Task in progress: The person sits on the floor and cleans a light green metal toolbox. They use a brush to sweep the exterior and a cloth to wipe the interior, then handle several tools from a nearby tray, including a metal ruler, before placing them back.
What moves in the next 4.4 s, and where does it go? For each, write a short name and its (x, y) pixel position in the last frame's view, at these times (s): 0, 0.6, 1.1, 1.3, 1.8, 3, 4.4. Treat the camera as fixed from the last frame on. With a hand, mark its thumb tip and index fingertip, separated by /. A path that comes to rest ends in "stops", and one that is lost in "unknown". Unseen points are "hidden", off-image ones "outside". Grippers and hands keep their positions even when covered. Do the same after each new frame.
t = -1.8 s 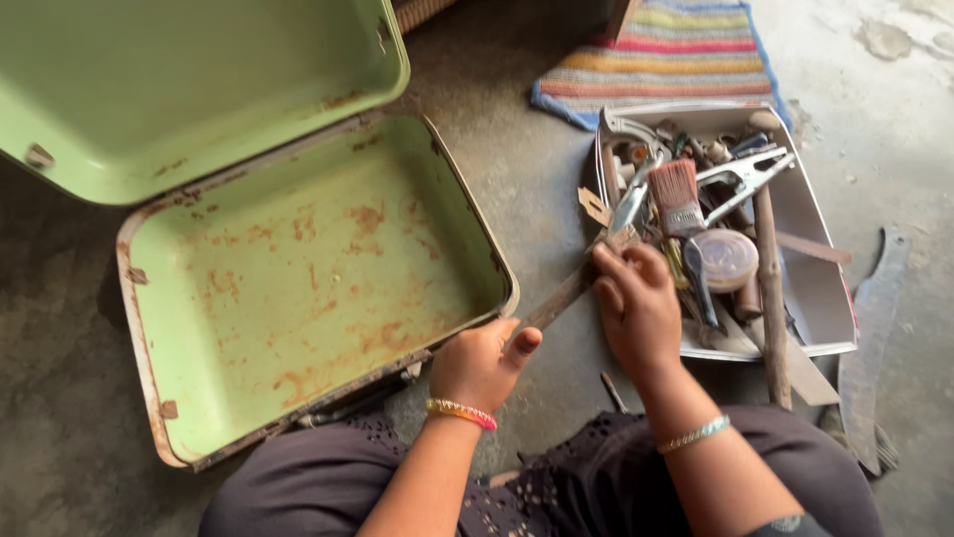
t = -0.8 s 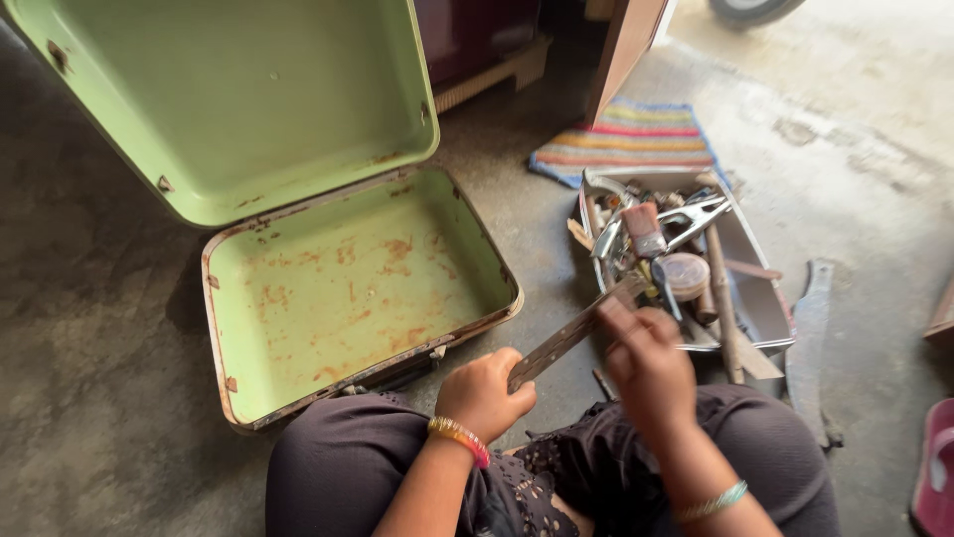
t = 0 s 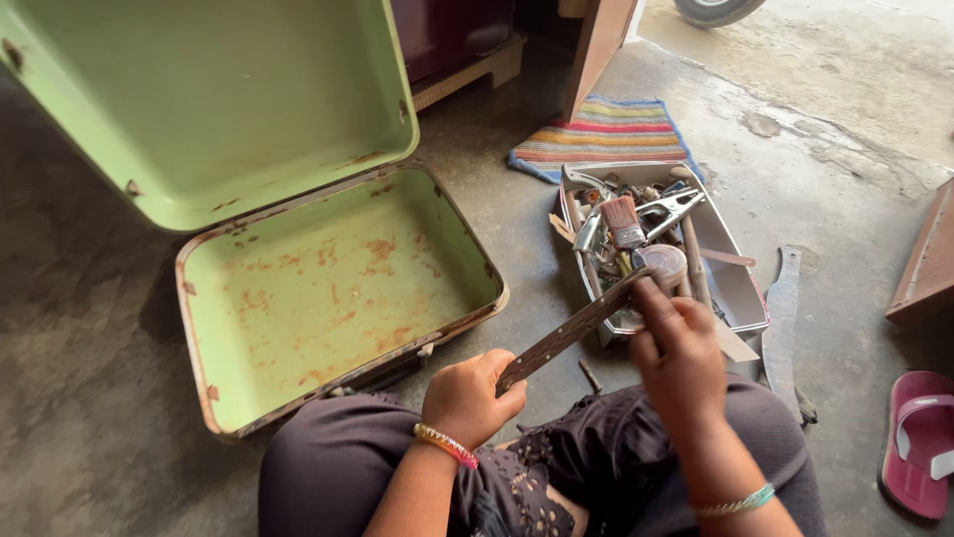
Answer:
rusty flat metal strip: (558, 342) (552, 346) (556, 348) (550, 355) (553, 351) (540, 353) (543, 354)
small brown sandpaper piece: (641, 280) (571, 337) (641, 297) (572, 346) (639, 293) (580, 339) (620, 325)
left hand: (523, 384)/(512, 370) (518, 386)/(508, 367) (517, 390)/(505, 373) (515, 391)/(504, 372) (511, 392)/(499, 377) stops
right hand: (636, 334)/(631, 290) (588, 374)/(567, 346) (614, 353)/(610, 313) (592, 372)/(573, 338) (619, 348)/(615, 305) (594, 371)/(582, 330) (599, 350)/(603, 304)

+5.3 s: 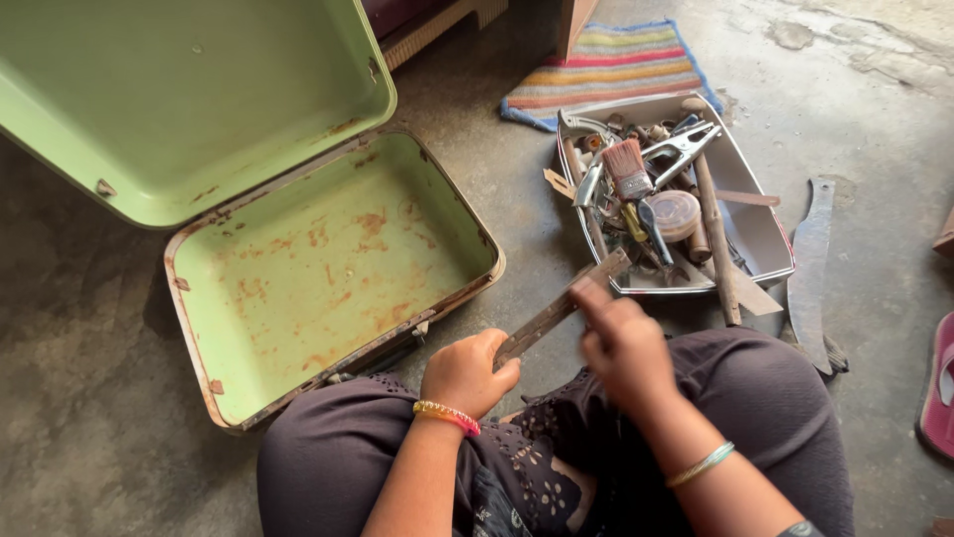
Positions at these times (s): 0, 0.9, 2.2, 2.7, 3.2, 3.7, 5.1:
rusty flat metal strip: (546, 321) (549, 311) (550, 309) (545, 312) (547, 315) (555, 326) (566, 289)
small brown sandpaper piece: (592, 279) (537, 326) (553, 317) (576, 282) (622, 275) (638, 273) (570, 296)
left hand: (516, 363)/(505, 345) (515, 358)/(504, 339) (517, 356)/(505, 335) (517, 357)/(507, 336) (518, 359)/(505, 340) (519, 371)/(508, 355) (507, 307)/(566, 329)
right hand: (592, 333)/(575, 286) (563, 368)/(535, 334) (572, 362)/(545, 314) (585, 337)/(564, 292) (605, 297)/(615, 247) (622, 282)/(641, 240) (568, 321)/(560, 303)

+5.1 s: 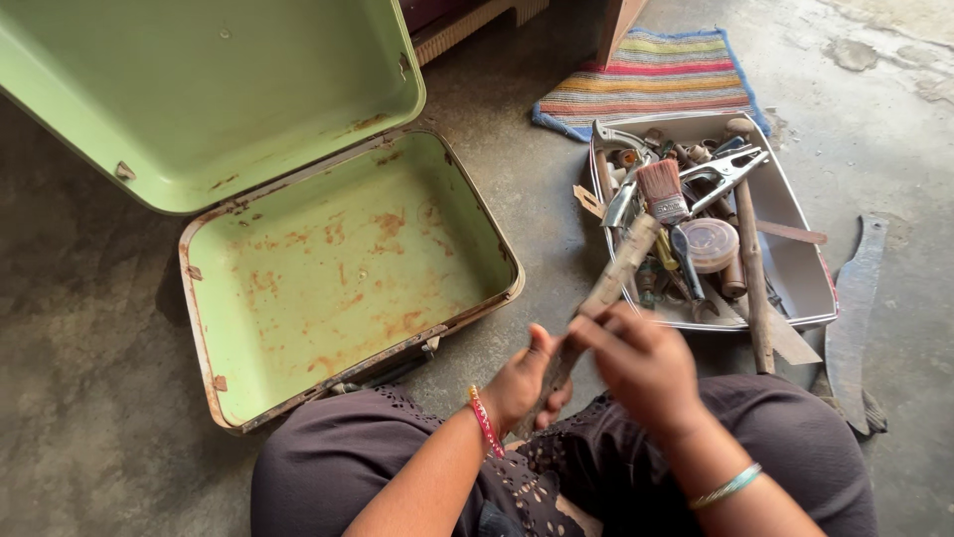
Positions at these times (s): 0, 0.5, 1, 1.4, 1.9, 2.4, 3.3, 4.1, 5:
rusty flat metal strip: (590, 310) (595, 313) (597, 321) (600, 321) (611, 328) (609, 328) (599, 317) (602, 329) (603, 327)
small brown sandpaper piece: (593, 318) (618, 282) (640, 270) (637, 274) (688, 244) (689, 244) (612, 292) (677, 248) (673, 256)
left hand: (528, 324)/(586, 351) (556, 348)/(588, 346) (588, 380)/(591, 346) (591, 392)/(590, 351) (595, 393)/(596, 360) (595, 392)/(595, 357) (586, 376)/(590, 354) stops
right hand: (590, 343)/(582, 324) (619, 320)/(605, 302) (639, 309)/(624, 283) (655, 312)/(634, 275) (682, 295)/(674, 250) (687, 292)/(684, 248) (636, 339)/(613, 306) (672, 299)/(662, 253) (678, 300)/(673, 258)

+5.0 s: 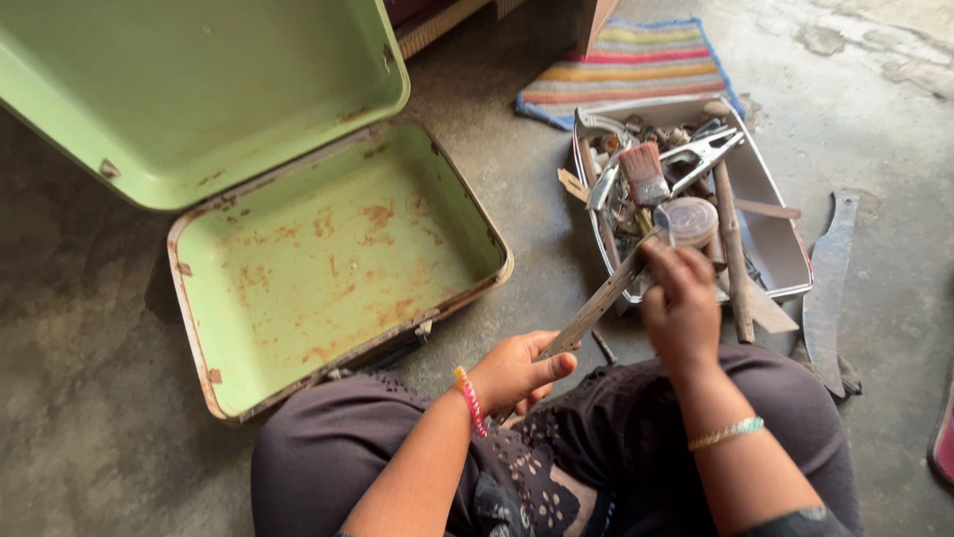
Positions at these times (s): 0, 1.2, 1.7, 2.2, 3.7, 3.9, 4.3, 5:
rusty flat metal strip: (590, 312) (580, 308) (573, 306) (585, 320) (583, 319) (569, 307) (573, 315) (570, 290)
small brown sandpaper piece: (656, 239) (627, 248) (623, 253) (657, 236) (657, 246) (600, 280) (631, 254) (552, 324)
left hand: (573, 361)/(579, 349) (550, 339)/(575, 349) (549, 334)/(573, 342) (557, 349)/(577, 355) (567, 363)/(575, 356) (544, 326)/(567, 348) (535, 325)/(569, 352) (529, 342)/(520, 339)
right hand: (663, 282)/(656, 240) (636, 305)/(618, 262) (628, 305)/(607, 263) (655, 281)/(645, 237) (663, 284)/(657, 239) (621, 316)/(599, 279) (636, 295)/(622, 251) (576, 352)/(546, 327)

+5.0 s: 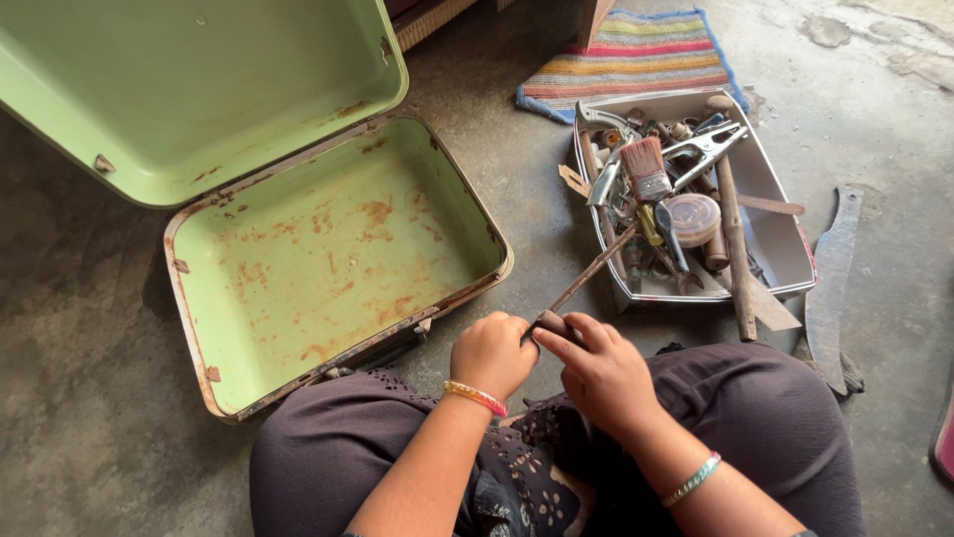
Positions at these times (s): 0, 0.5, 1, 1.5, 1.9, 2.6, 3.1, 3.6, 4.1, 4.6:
rusty flat metal strip: (572, 289) (559, 285) (564, 297) (566, 299) (560, 300) (563, 300) (572, 303) (563, 312) (577, 315) (565, 311)
small brown sandpaper piece: (555, 324) (571, 291) (605, 261) (620, 253) (618, 250) (618, 264) (643, 246) (598, 265) (655, 233) (623, 255)
left hand: (531, 342)/(521, 338) (552, 346)/(536, 348) (558, 351)/(535, 356) (558, 351)/(533, 357) (553, 354)/(526, 362) (554, 352)/(529, 360) (560, 355)/(536, 363) (557, 358)/(531, 359) (564, 355)/(535, 356) (564, 350)/(519, 353)
right hand: (578, 352)/(548, 326) (592, 330)/(564, 296) (619, 309)/(597, 270) (620, 305)/(601, 264) (630, 293)/(600, 264) (629, 305)/(606, 268) (648, 290)/(636, 247) (618, 309)/(593, 273) (653, 279)/(641, 234) (629, 301)/(609, 258)

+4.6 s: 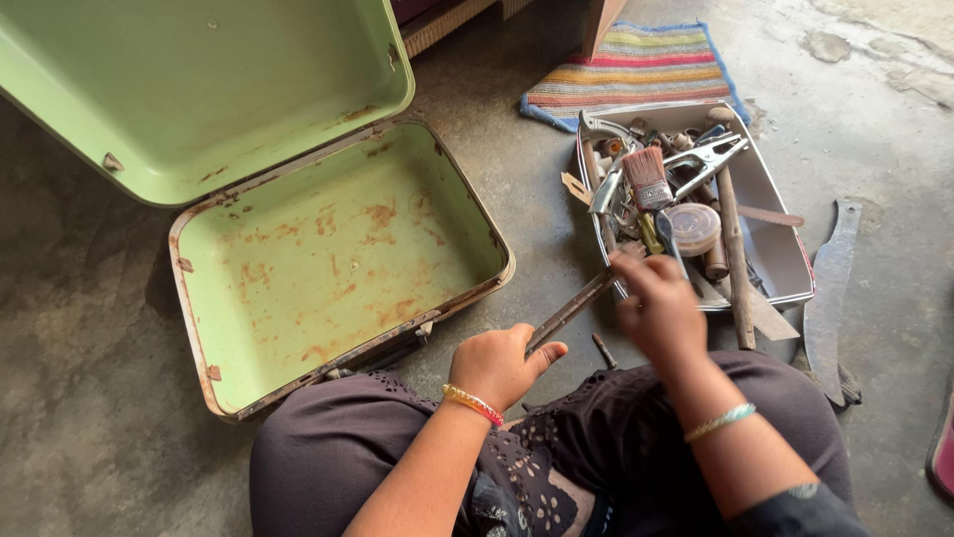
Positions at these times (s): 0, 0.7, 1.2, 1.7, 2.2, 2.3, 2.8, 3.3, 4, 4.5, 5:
rusty flat metal strip: (568, 310) (565, 304) (564, 301) (564, 303) (560, 301) (559, 302) (561, 301) (565, 285) (556, 296) stops
small brown sandpaper piece: (626, 255) (589, 267) (621, 251) (640, 242) (597, 269) (588, 281) (609, 262) (548, 306) (604, 258) stops
left hand: (567, 349)/(522, 351) (561, 343)/(518, 342) (555, 341)/(515, 347) (551, 341)/(516, 347) (550, 340)/(514, 345) (546, 341)/(512, 347) (549, 341)/(513, 350) (541, 336)/(514, 341) (539, 337)/(511, 344) (539, 337)/(514, 339) (541, 339)/(518, 330)
right hand: (632, 301)/(611, 258) (607, 315)/(582, 279) (619, 300)/(604, 259) (635, 287)/(626, 246) (613, 316)/(593, 275) (606, 326)/(579, 292) (621, 313)/(599, 273) (580, 340)/(549, 306) (604, 305)/(585, 264) stops

